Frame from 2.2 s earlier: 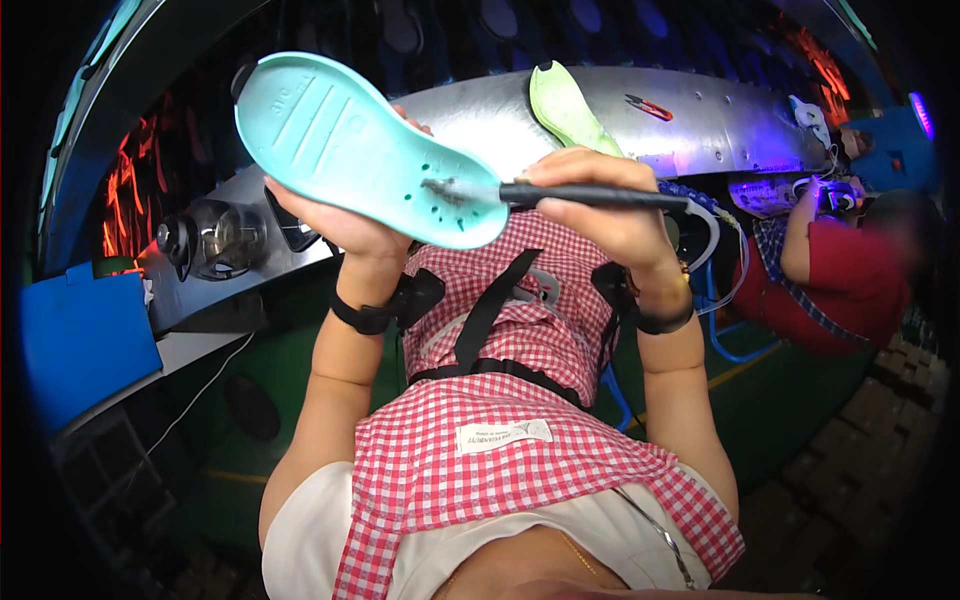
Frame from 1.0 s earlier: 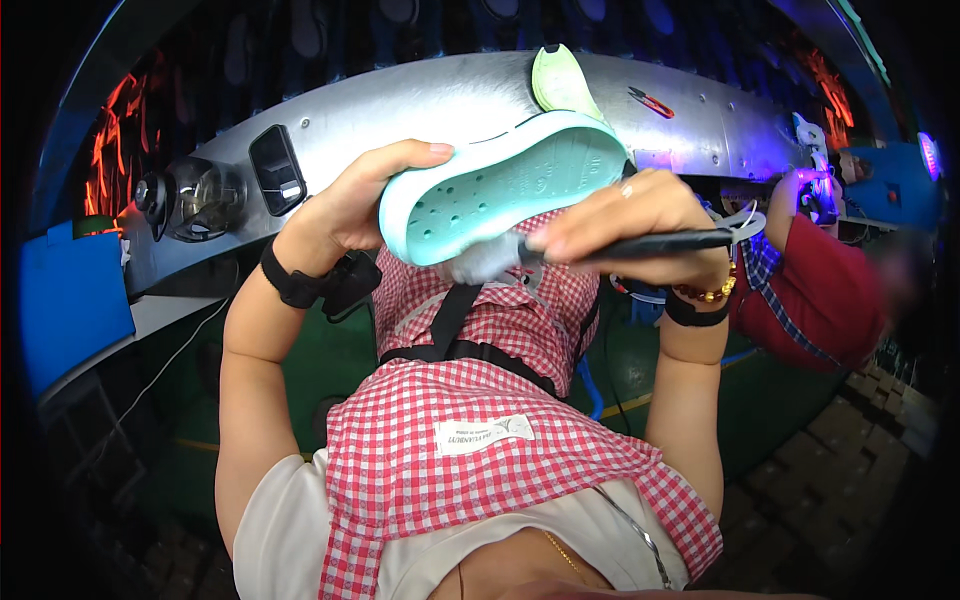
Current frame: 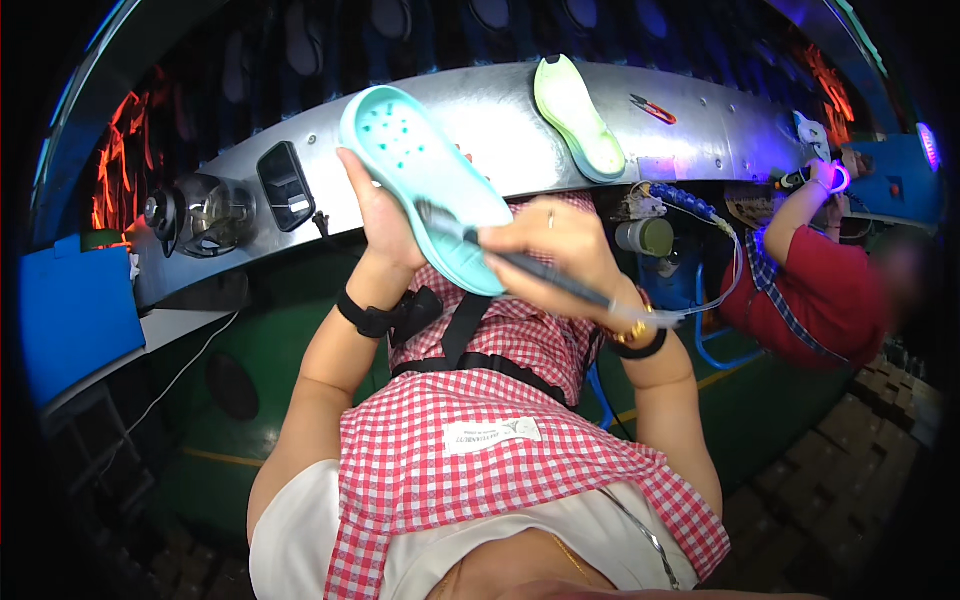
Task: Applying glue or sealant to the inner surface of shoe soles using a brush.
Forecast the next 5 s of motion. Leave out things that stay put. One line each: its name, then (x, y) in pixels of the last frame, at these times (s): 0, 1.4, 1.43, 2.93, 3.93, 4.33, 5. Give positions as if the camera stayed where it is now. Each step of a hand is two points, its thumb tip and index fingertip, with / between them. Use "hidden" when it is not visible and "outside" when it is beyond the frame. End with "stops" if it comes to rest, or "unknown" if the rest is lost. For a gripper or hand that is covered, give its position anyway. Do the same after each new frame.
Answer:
turquoise shoe sole: (432, 187) (450, 113) (444, 110) (495, 206) (484, 154) (467, 154) (469, 150)
black-handled glue brush with feed tube: (510, 255) (519, 221) (518, 231) (576, 242) (515, 160) (568, 134) (560, 150)
left hand: (332, 159)/(439, 127) (342, 150)/(433, 101) (348, 147)/(436, 103) (450, 181)/(475, 188) (452, 149)/(475, 153) (428, 151)/(452, 145) (415, 152)/(460, 147)
right hand: (506, 264)/(497, 244) (528, 224)/(513, 202) (525, 231)/(510, 208) (572, 268)/(545, 252) (486, 169)/(488, 172) (539, 130)/(537, 128) (550, 154)/(542, 134)

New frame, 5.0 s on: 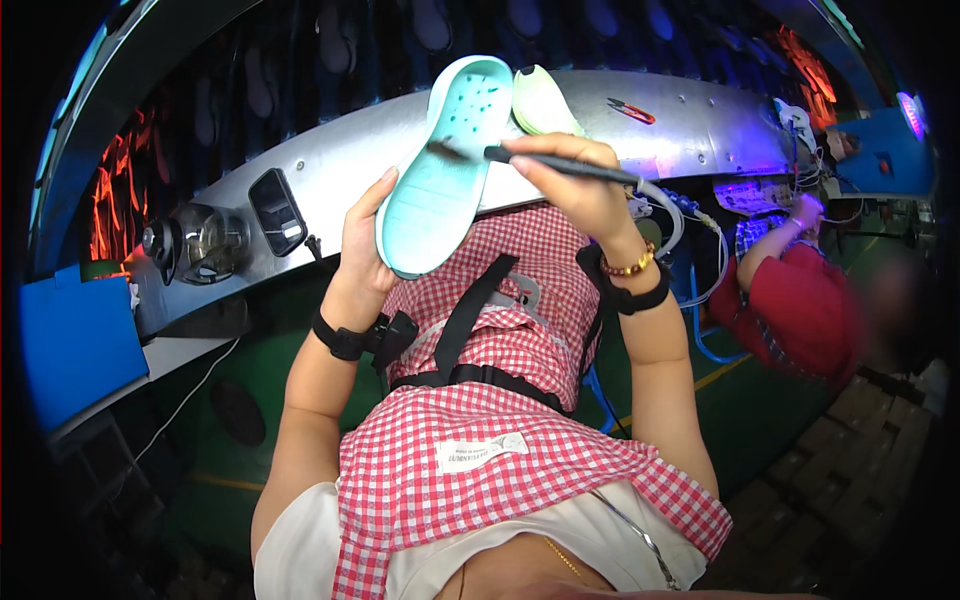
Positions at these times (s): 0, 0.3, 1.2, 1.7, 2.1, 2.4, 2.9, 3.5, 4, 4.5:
turquoise shoe sole: (444, 168) (441, 171) (411, 142) hidden hidden hidden hidden hidden hidden hidden
turquoise shoe sole: hidden hidden hidden hidden hidden hidden hidden (430, 197) (467, 218) (428, 202)
black-handled glue brush with feed tube: (533, 160) (489, 160) (580, 162) (630, 140) (638, 155) (647, 178) (639, 181) (565, 172) (516, 155) (528, 232)
left hand: (394, 173)/(438, 165) (405, 171)/(441, 163) (344, 157)/(395, 150) unknown
right hand: (523, 165)/(514, 146) (465, 159)/(471, 132) (647, 167)/(590, 150) (682, 163)/(647, 136) (665, 175)/(653, 150) (650, 192)/(654, 169) (647, 189)/(644, 167) (572, 177)/(565, 157) (510, 161)/(504, 143) (513, 242)/(498, 220)

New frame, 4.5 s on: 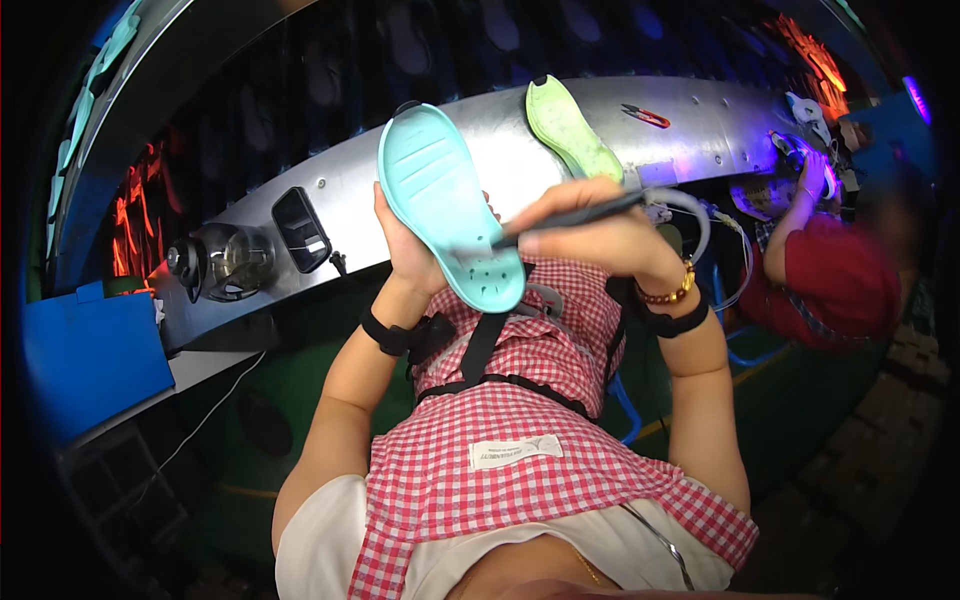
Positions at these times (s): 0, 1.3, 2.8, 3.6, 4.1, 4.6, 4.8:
turquoise shoe sole: (446, 207) (428, 127) (488, 214) (431, 197) (447, 202) (462, 219) (446, 203)
black-handled glue brush with feed tube: (543, 228) (536, 223) (571, 275) (550, 211) (555, 206) (541, 187) (504, 229)
left hand: (379, 182)/(466, 163) (345, 183)/(417, 132) (389, 199)/(432, 203) (396, 160)/(438, 157) (384, 164)/(443, 154) (377, 185)/(466, 158) (358, 184)/(434, 150)
right hand: (529, 238)/(513, 218) (548, 236)/(535, 216) (588, 294)/(576, 282) (523, 233)/(513, 204) (533, 224)/(525, 199) (533, 192)/(523, 178) (500, 235)/(490, 214)

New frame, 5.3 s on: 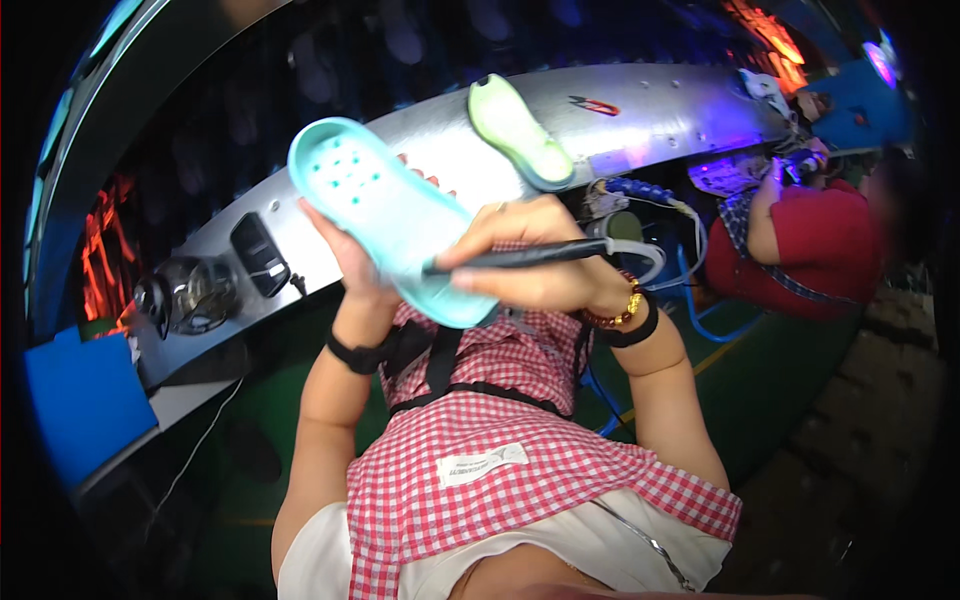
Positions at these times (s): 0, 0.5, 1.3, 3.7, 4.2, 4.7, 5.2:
turquoise shoe sole: (393, 219) (353, 197) (327, 201) (471, 227) (444, 223) (462, 182) (442, 170)
black-handled glue brush with feed tube: (492, 261) (502, 228) (519, 221) (543, 294) (561, 253) (494, 192) (539, 114)
left hand: (301, 212)/(394, 164) (284, 189)/(366, 138) (254, 202)/(335, 136) (416, 201)/(457, 204) (391, 207)/(421, 208) (422, 186)/(447, 174) (390, 179)/(422, 155)
right hand: (461, 270)/(446, 247) (476, 260)/(465, 239) (473, 274)/(460, 253) (535, 298)/(508, 287) (558, 264)/(533, 249) (471, 197)/(468, 200) (530, 105)/(522, 100)

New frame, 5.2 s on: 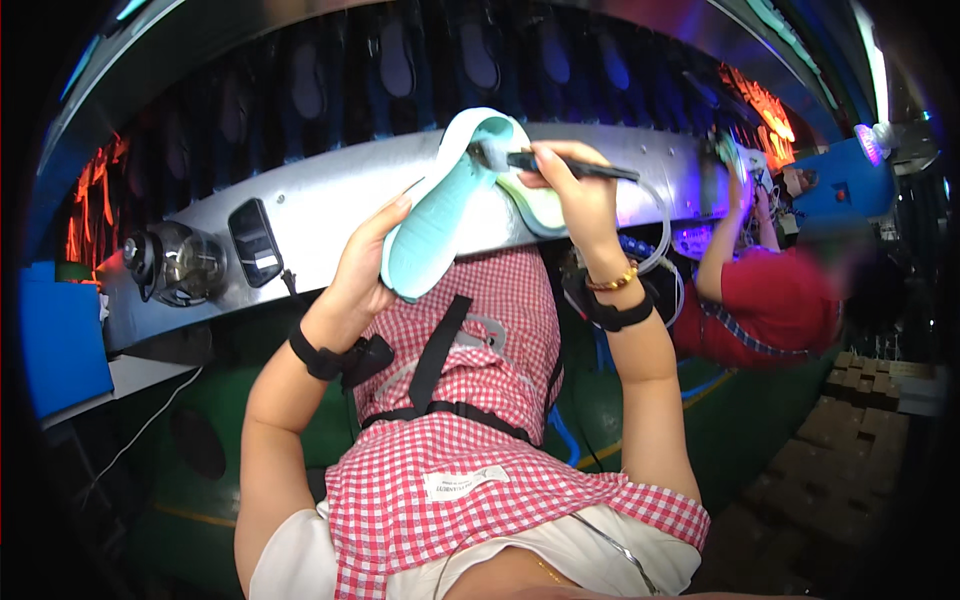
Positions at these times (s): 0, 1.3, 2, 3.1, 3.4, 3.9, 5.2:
turquoise shoe sole: (447, 199) hidden outside outside outside hidden hidden
turquoise shoe sole: hidden outside outside outside hidden outside (401, 230)
black-handled glue brush with feed tube: (547, 162) (599, 229) (560, 213) (595, 217) (588, 204) (595, 191) (493, 301)
left hand: (410, 197)/(438, 182) (635, 554)/(610, 532) (623, 406)/(643, 386) outside outside outside (339, 210)/(405, 187)
right hand: (542, 154)/(534, 147) (606, 223)/(592, 217) (569, 209)/(556, 202) (605, 217)/(595, 210) (592, 206)/(586, 194) (604, 197)/(601, 186) (484, 307)/(471, 286)

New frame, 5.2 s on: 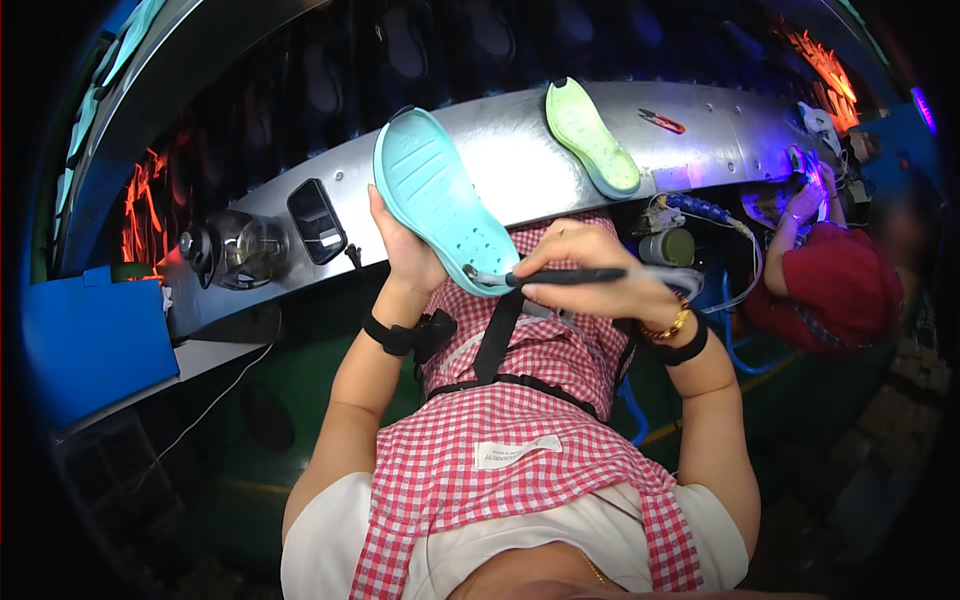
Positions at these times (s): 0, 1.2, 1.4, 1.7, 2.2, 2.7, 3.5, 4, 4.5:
turquoise shoe sole: (442, 202) (384, 172) (461, 134) (533, 155) (528, 234) (486, 224) (449, 202) (407, 177) (413, 151)
black-handled glue brush with feed tube: (543, 277) (571, 242) (552, 223) (568, 256) (610, 286) (601, 296) (571, 254) (561, 293) (554, 232)
left hand: (375, 187)/(444, 157) (289, 195)/(392, 104) (377, 175)/(439, 137) (438, 174)/(491, 165) (475, 208)/(508, 224) (383, 192)/(437, 188) (372, 178)/(466, 147) (316, 180)/(420, 116) (330, 163)/(423, 110)
right hand: (532, 284)/(518, 262) (563, 254)/(549, 232) (571, 223)/(553, 204) (563, 280)/(546, 254) (596, 302)/(579, 280) (597, 312)/(589, 289) (549, 260)/(540, 230) (553, 309)/(535, 289) (562, 237)/(545, 215)

